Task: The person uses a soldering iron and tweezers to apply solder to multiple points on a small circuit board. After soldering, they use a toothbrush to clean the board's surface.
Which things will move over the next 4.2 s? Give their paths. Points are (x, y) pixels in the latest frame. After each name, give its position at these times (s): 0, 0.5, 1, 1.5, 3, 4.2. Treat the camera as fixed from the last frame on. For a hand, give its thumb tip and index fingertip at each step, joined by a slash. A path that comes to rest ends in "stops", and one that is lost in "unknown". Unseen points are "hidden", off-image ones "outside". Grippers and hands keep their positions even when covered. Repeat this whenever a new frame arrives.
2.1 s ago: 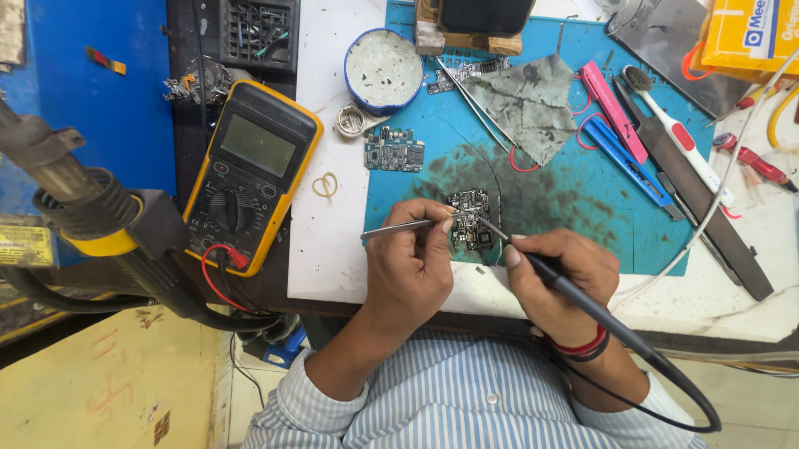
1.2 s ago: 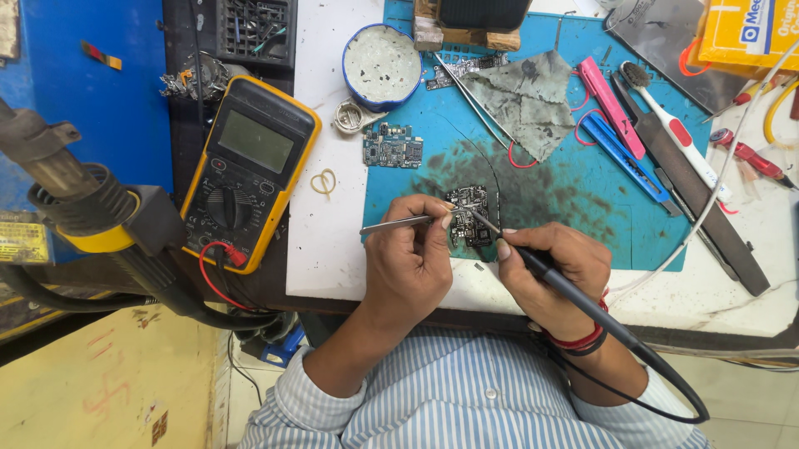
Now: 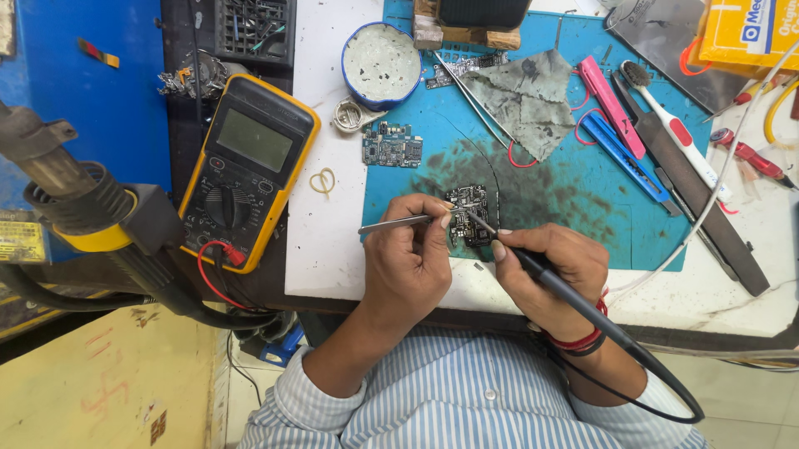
black soldering iron: (547, 277) (547, 278) (550, 281) (550, 281) (510, 258) (549, 285)
flat metal tweezers: (403, 223) (402, 221) (403, 222) (403, 222) (380, 219) (408, 219)
left hand: (443, 215)/(438, 209) (443, 214)/(438, 208) (444, 213)/(439, 207) (444, 214)/(439, 208) (423, 213)/(411, 201) (446, 215)/(440, 209)
right hand: (500, 248)/(507, 233) (499, 249)/(506, 238) (503, 248)/(511, 240) (504, 249)/(512, 242) (482, 247)/(493, 206) (507, 253)/(514, 247)

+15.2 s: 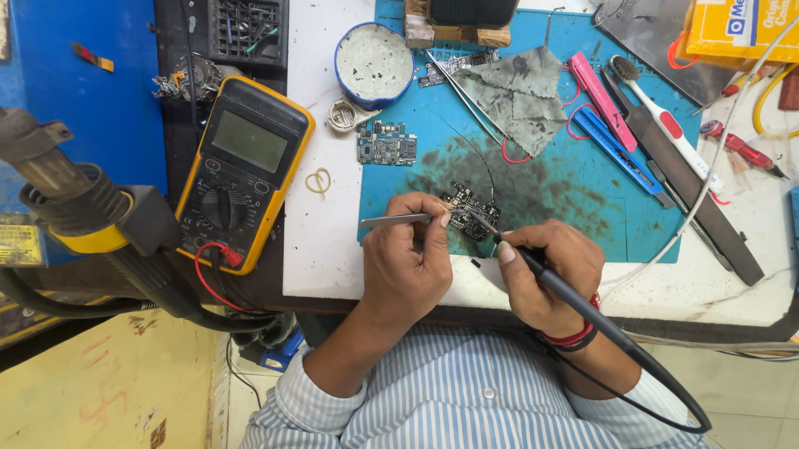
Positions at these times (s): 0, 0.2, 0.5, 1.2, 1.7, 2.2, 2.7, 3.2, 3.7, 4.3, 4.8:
black soldering iron: (547, 276) (547, 275) (552, 273) (546, 253) (538, 274) (538, 278) (537, 277) (538, 278) (545, 257) (541, 274) (540, 273)
flat metal tweezers: (403, 220) (403, 219) (402, 219) (400, 213) (399, 237) (400, 238) (400, 237) (401, 236) (401, 229) (405, 234) (405, 236)
right hand: (507, 244)/(513, 237) (508, 244)/(514, 238) (513, 236)/(518, 226) (513, 222)/(533, 199) (503, 244)/(512, 238) (499, 248)/(508, 240) (498, 246)/(506, 240) (500, 248)/(507, 241) (502, 229)/(526, 207) (504, 245)/(510, 239) (502, 244)/(509, 240)

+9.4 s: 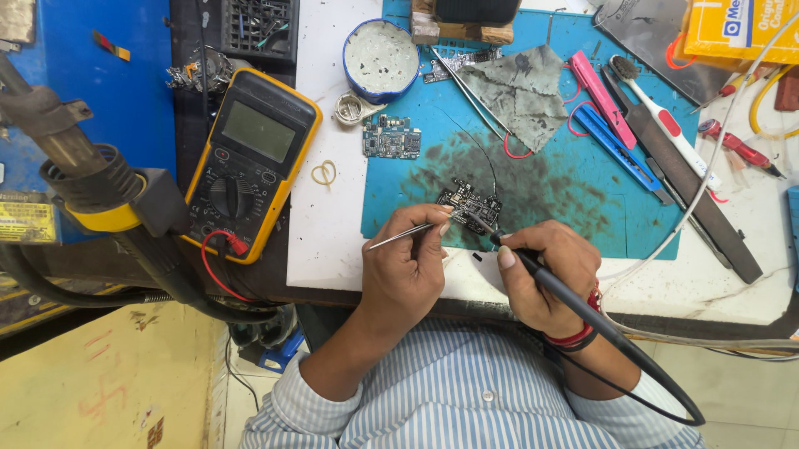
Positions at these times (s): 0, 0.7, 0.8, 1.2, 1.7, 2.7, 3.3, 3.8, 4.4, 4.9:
black soldering iron: (543, 274) (543, 275) (543, 274) (542, 276) (541, 276) (538, 276) (540, 276) (549, 274) (513, 265) (553, 267)
right hand: (507, 247)/(512, 240) (506, 245)/(512, 239) (507, 245)/(512, 238) (506, 247)/(511, 241) (506, 248)/(511, 241) (503, 251)/(508, 242) (505, 249)/(512, 242) (511, 238)/(510, 226) (480, 236)/(490, 204) (511, 235)/(518, 230)

